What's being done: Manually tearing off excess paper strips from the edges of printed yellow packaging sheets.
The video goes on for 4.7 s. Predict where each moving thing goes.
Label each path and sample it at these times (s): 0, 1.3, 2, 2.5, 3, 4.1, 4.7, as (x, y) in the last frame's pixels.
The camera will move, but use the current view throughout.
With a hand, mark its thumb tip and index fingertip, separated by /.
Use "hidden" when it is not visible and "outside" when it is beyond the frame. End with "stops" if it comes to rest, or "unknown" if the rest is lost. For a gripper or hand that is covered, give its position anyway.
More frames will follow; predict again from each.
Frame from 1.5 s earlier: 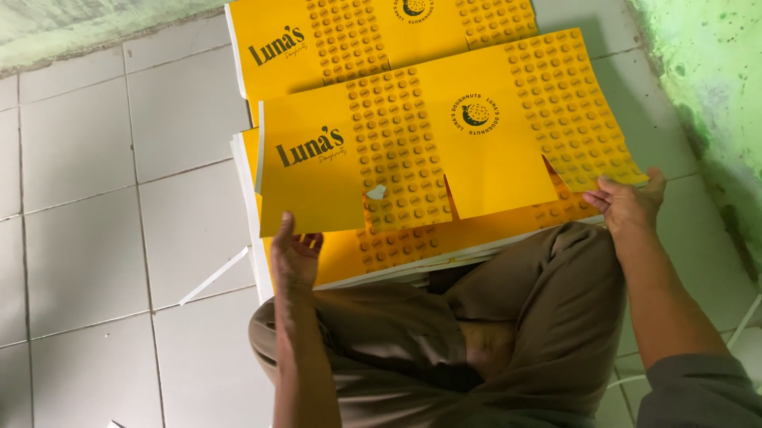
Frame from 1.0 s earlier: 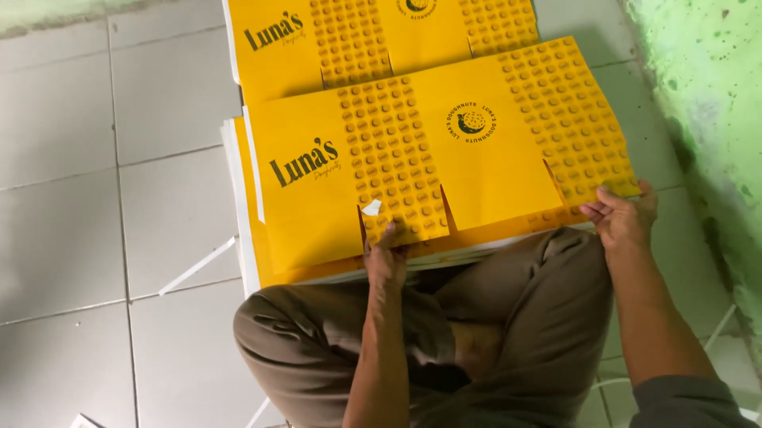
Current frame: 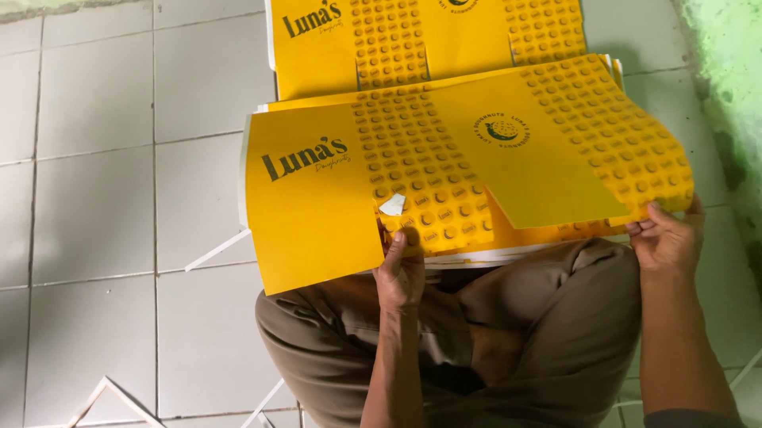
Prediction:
yellow packaging sheet with white torn patch: (455, 170) (451, 168) (456, 171) (461, 169) (457, 171) (467, 136) outside
left hand: (402, 235)/(386, 219) (396, 219)/(386, 200) (387, 212)/(390, 204) (383, 220)/(390, 204) (380, 225)/(392, 217) (378, 231)/(363, 199) (317, 91)/(296, 95)
right hand: (646, 208)/(676, 180) (619, 209)/(635, 177) (608, 220)/(653, 196) (611, 223)/(645, 206) (609, 225)/(634, 222) (642, 199)/(695, 186) (693, 41)/(734, 24)

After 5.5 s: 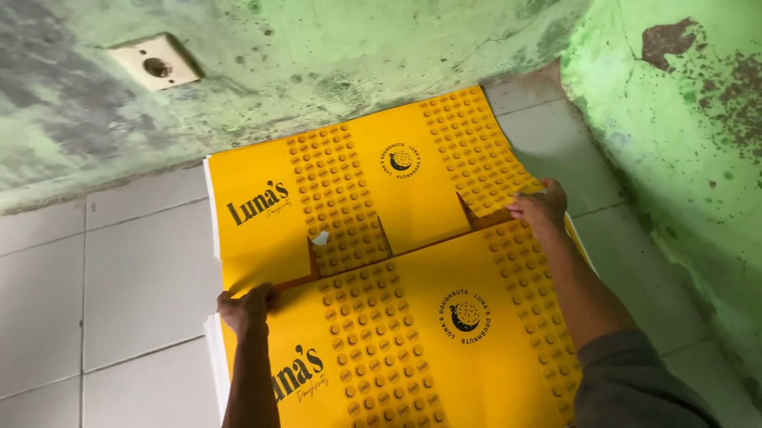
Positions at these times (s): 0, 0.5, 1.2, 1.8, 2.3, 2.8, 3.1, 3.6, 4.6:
yellow packaging sheet with white torn patch: (369, 190) (376, 185) (371, 206) stops
left hand: (266, 290)/(230, 293) (271, 278)/(236, 283) outside outside outside outside outside outside outside
right hand: (519, 194)/(546, 182) (525, 194)/(550, 188) (593, 382)/(621, 350) (590, 387)/(630, 354) (589, 385)/(625, 350) (583, 382)/(614, 355) stops

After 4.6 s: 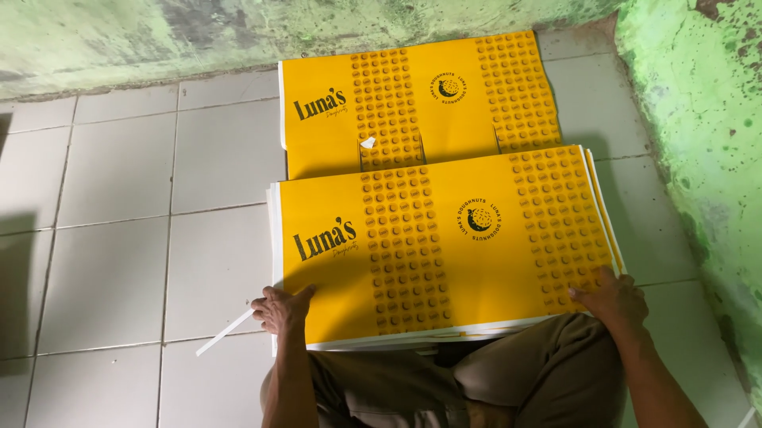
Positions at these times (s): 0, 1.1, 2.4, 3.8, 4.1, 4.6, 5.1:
left hand: (317, 287)/(275, 296) (271, 292)/(270, 279) (283, 283)/(265, 284) (293, 278)/(273, 273) (295, 277)/(276, 273) (296, 276)/(280, 276) (289, 280)/(272, 277)
right hand: (569, 289)/(600, 273) (629, 271)/(634, 272) (590, 276)/(608, 275) (585, 282)/(611, 270) (585, 282)/(613, 271) (544, 272)/(556, 250) (432, 330)/(411, 314)

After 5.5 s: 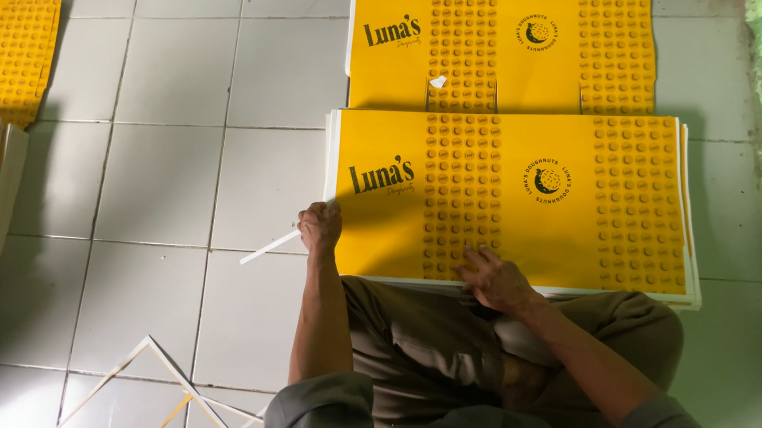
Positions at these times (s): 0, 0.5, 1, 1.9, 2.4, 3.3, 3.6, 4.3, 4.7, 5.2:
yellow printed packaging sheet: (501, 197) (501, 197) (501, 197) (501, 197) (497, 191) (556, 281) (564, 288) (516, 260) (510, 254) (497, 234)
white paper edge strip: hidden hidden hidden hidden hidden (551, 385) (559, 403) (510, 368) (503, 343) (496, 322)
left hand: (336, 207)/(325, 208) (338, 218)/(330, 219) (350, 216)/(329, 220) (354, 207)/(335, 202) (347, 192)/(323, 181) (423, 253)/(415, 240) (356, 232)/(384, 264) (343, 326)/(352, 337) (358, 353)/(354, 349) (347, 347)/(352, 353)
right hand: (474, 285)/(459, 271) (475, 287)/(459, 272) (468, 263)/(454, 252) (425, 150)/(431, 115) (426, 119)/(432, 113) (461, 170)/(456, 174) (459, 203)/(463, 217) (436, 165)/(442, 169) (424, 130)/(436, 141) (402, 97)/(421, 117)

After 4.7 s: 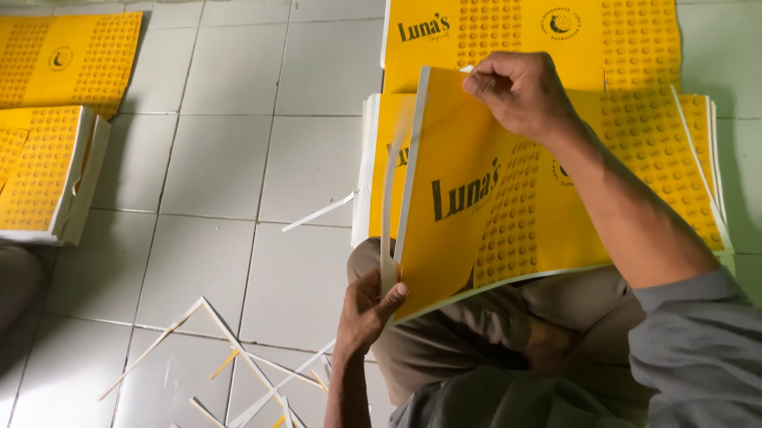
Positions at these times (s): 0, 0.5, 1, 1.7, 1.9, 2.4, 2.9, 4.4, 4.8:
yellow printed packaging sheet: (544, 190) (530, 182) (519, 179) (521, 181) (545, 184) (549, 184) (572, 194) (526, 193) (540, 187)
white paper edge strip: (538, 275) (530, 270) (529, 266) (546, 269) (555, 273) (566, 274) (564, 286) (540, 281) (529, 276)
left hand: (405, 283)/(399, 286) (390, 294)/(394, 302) (386, 289)/(385, 302) (396, 289)/(388, 290) (409, 247)/(398, 250) (413, 249)/(405, 249) (407, 224)/(376, 195) (468, 258)/(453, 240) (452, 233)/(441, 219)
right hand: (465, 84)/(475, 96) (443, 64)/(460, 80) unknown

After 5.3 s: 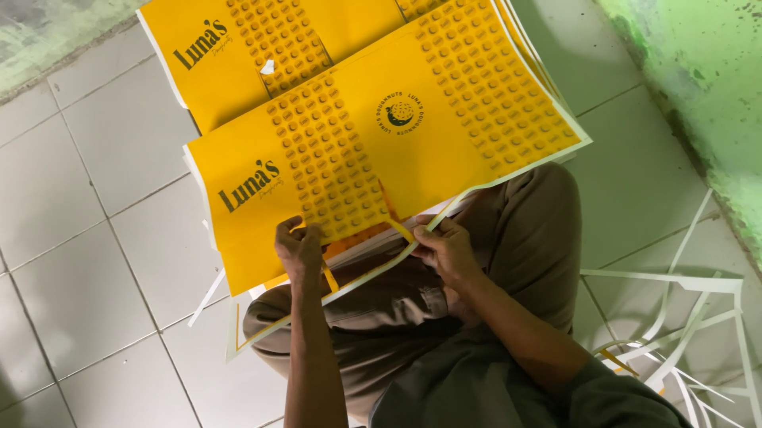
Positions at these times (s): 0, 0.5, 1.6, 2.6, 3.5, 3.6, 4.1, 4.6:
yellow printed packaging sheet: (363, 149) (354, 147) (361, 129) (366, 134) (366, 142) (367, 143) (361, 136) (368, 139)
white paper edge strip: (419, 241) (402, 239) (418, 236) (467, 261) (492, 270) (492, 267) (496, 263) (503, 263)
left hand: (315, 228)/(302, 220) (297, 231)/(281, 224) (489, 221)/(475, 225) (498, 153)/(515, 166) (526, 157)/(525, 168) (524, 157)/(522, 168) (520, 154)/(521, 166) (525, 159)/(521, 169)
right hand: (416, 226)/(420, 220) (472, 182)/(473, 182) (546, 142)/(523, 157) (549, 150)/(538, 161) (537, 111)/(534, 110) (533, 111)/(531, 111) (537, 104)/(535, 110) (536, 71)/(536, 88)

